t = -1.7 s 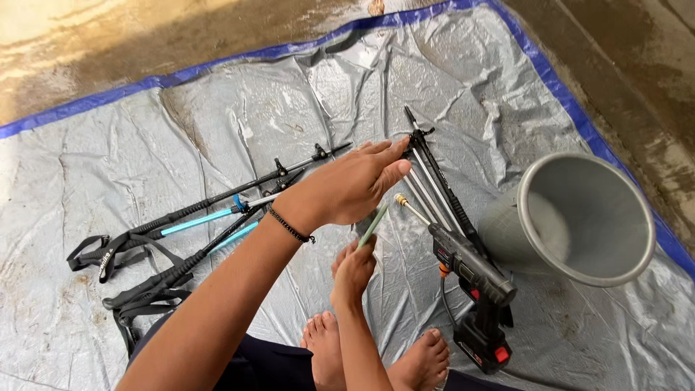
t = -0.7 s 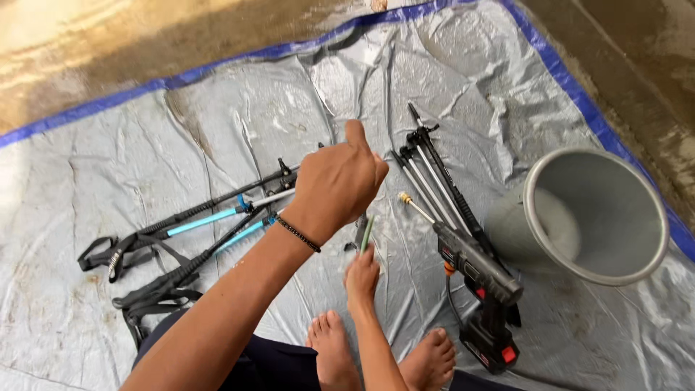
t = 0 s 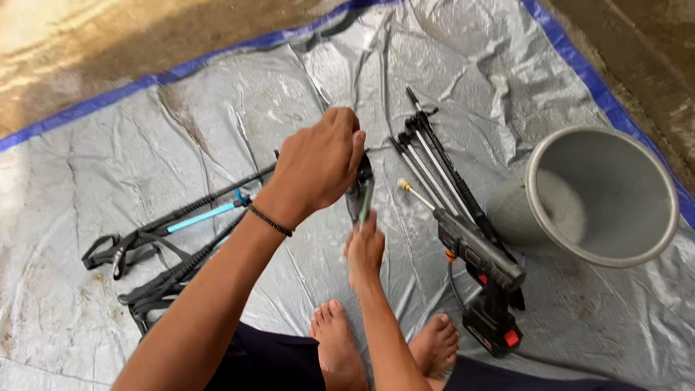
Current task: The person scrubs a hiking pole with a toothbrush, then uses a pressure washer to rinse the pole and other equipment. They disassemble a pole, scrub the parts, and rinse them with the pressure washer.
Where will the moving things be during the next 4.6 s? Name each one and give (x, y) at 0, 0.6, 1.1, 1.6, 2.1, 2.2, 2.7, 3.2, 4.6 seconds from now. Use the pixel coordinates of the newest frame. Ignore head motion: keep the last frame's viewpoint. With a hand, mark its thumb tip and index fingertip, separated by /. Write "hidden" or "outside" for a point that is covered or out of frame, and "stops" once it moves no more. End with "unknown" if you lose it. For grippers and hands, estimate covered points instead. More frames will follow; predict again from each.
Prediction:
green scrubbing brush: (366, 206) (395, 173) (391, 174) (387, 247) (379, 272) stops
black hiking pole handle section: (358, 190) (366, 210) (371, 202) (360, 192) (364, 177) (359, 178) (344, 211) (292, 207) (335, 137)
black cordless pressure washer: (476, 252) (476, 252) (476, 252) (476, 252) (476, 252) (476, 252) (469, 263) (423, 263) (438, 308)
left hand: (361, 133)/(350, 140) (385, 154)/(380, 144) (395, 142)/(393, 134) (389, 149)/(374, 133) (379, 183)/(366, 194) (374, 184)/(369, 197) (323, 230)/(326, 236) (319, 207)/(317, 210) (333, 105)/(348, 121)
right hand: (374, 208)/(350, 240) (385, 200)/(364, 215) (388, 192)/(373, 187) (394, 251)/(383, 269) (466, 247)/(466, 257) (503, 281)/(512, 292) (470, 273)/(488, 277) (486, 245)/(493, 251) (413, 333)/(447, 313)

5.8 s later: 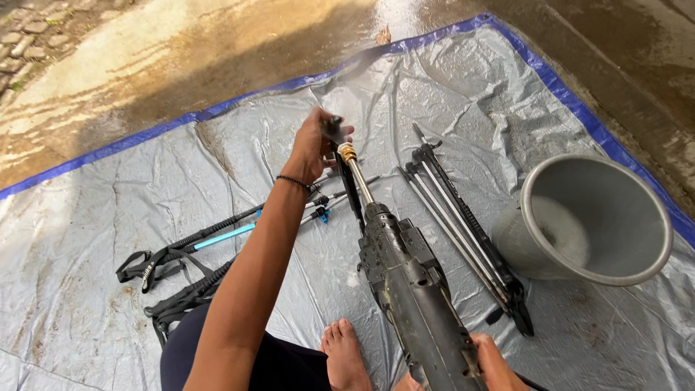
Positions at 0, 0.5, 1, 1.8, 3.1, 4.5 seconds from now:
black hiking pole handle section: (344, 172) (346, 157) (336, 166) (337, 178) (348, 180) (340, 173)
black cordless pressure washer: (413, 299) (418, 300) (415, 304) (416, 306) (430, 297) (383, 287)
left hand: (330, 118)/(342, 122) (308, 87)/(348, 95) (318, 106)/(311, 106) (317, 103)/(311, 101) (363, 127)/(339, 107) (345, 130)/(330, 105)
right hand: (460, 374)/(459, 336) (461, 366)/(454, 362) (473, 368)/(465, 372) (480, 384)/(471, 356) (491, 336)/(477, 338) (388, 322)/(408, 318)

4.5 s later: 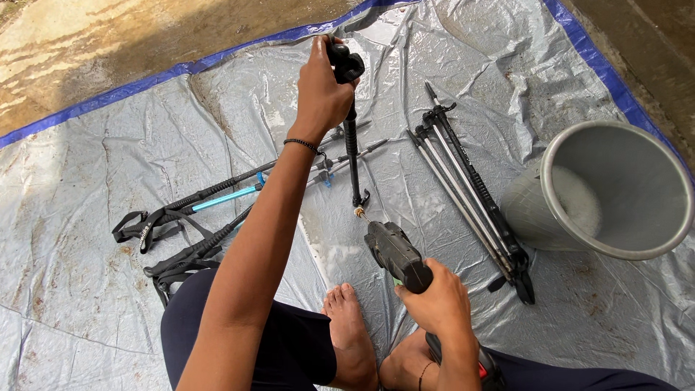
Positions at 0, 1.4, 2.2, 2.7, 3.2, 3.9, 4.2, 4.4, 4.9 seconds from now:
black hiking pole handle section: (350, 130) (335, 129) (349, 126) (388, 129) (364, 121) (334, 117) stops
black cordless pressure washer: (397, 255) (398, 256) (401, 254) (416, 257) (443, 262) (427, 273) (421, 267) (426, 268) (420, 268)
left hand: (357, 80)/(341, 48) (338, 61)/(326, 38) (363, 109)/(359, 103) (365, 184)/(360, 199) (374, 143)/(372, 143) (354, 128)/(343, 130) (355, 131)/(344, 131) (358, 130)/(347, 129) (356, 130)/(351, 128)
right hand: (396, 289)/(417, 285) (398, 289)/(421, 288) (399, 288)/(423, 287) (413, 293)/(447, 296) (433, 317)/(473, 300) (428, 332)/(463, 305) (420, 324)/(452, 312) (422, 328)/(459, 311) (421, 329)/(458, 317)

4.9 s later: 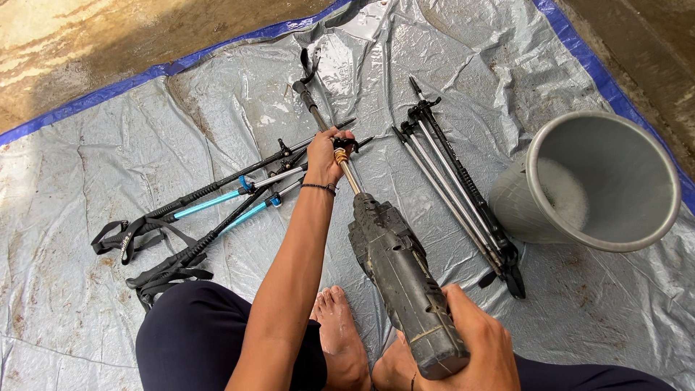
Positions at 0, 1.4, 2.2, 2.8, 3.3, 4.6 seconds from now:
black hiking pole handle section: (317, 115) (335, 102) (366, 125) (356, 118) (340, 124) (309, 143)
black cordless pressure washer: (402, 277) (426, 274) (434, 271) (433, 261) (418, 231) (393, 233)
left hand: (338, 132)/(332, 130) (339, 182)/(340, 184) (370, 145)/(361, 141) (362, 118)/(353, 111) (353, 129)/(340, 118) (329, 150)/(319, 142)
right hand: (405, 342)/(442, 327) (428, 327)/(461, 318) (431, 328)/(470, 322) (418, 318)/(456, 321) (400, 275)/(432, 283) (392, 268)/(411, 259)

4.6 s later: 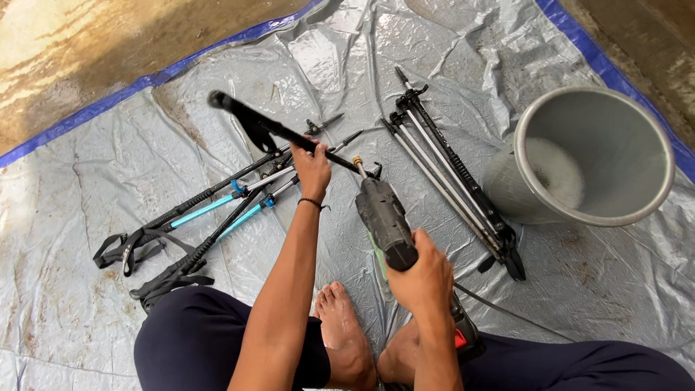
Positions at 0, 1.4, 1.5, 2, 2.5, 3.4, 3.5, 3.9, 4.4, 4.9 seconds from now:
black hiking pole handle section: (299, 139) (293, 193) (293, 192) (290, 195) (285, 156) (349, 134) (345, 136) (332, 142) (324, 143) (317, 139)
black cordless pressure washer: (386, 223) (369, 223) (370, 222) (372, 223) (382, 223) (431, 251) (432, 256) (445, 266) (424, 264) (405, 259)
left hand: (319, 144)/(309, 137) (302, 184)/(297, 192) (301, 184)/(295, 194) (297, 186)/(298, 193) (302, 150)/(294, 149) (331, 116)/(337, 110) (327, 115)/(345, 148) (325, 105)/(346, 117) (298, 104)/(324, 101) (294, 103)/(315, 101)
right hand: (387, 258)/(405, 247) (372, 261)/(381, 247) (373, 261)/(383, 247) (369, 257)/(386, 251) (379, 261)/(398, 259) (423, 316)/(496, 276) (427, 318)/(499, 285) (435, 326)/(472, 320) (421, 327)/(458, 305) (405, 303)/(438, 302)

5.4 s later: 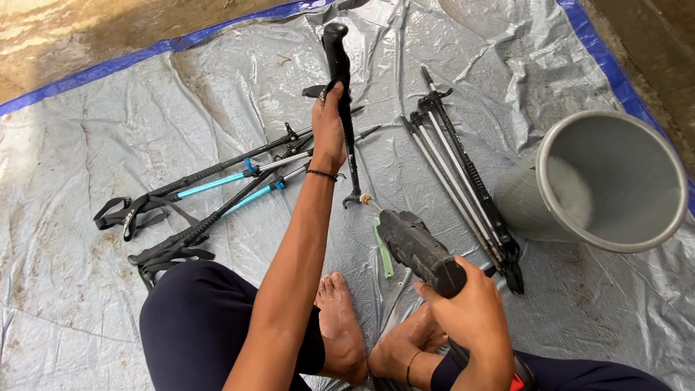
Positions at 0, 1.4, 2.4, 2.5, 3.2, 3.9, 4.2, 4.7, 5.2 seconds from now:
black hiking pole handle section: (346, 119) (452, 172) stops
black cordless pressure washer: (418, 252) (531, 227) (400, 239) (415, 249) (446, 257) (476, 230) (482, 233) (480, 227) (472, 216)
left hand: (339, 85)/(337, 97) (441, 221)/(465, 203) (370, 217)/(372, 232) (353, 200)/(355, 210) (318, 179)/(306, 157) (466, 218)/(458, 235) (477, 234)/(471, 242) (482, 242)/(472, 250) (352, 170)/(340, 152)
right hand: (417, 287)/(440, 288) (509, 264)/(518, 269) (429, 264)/(417, 234) (443, 267)/(431, 237) (468, 281)/(462, 247) (477, 280)/(481, 247) (488, 287)/(495, 248) (481, 258)/(513, 215) (468, 227)/(498, 193)

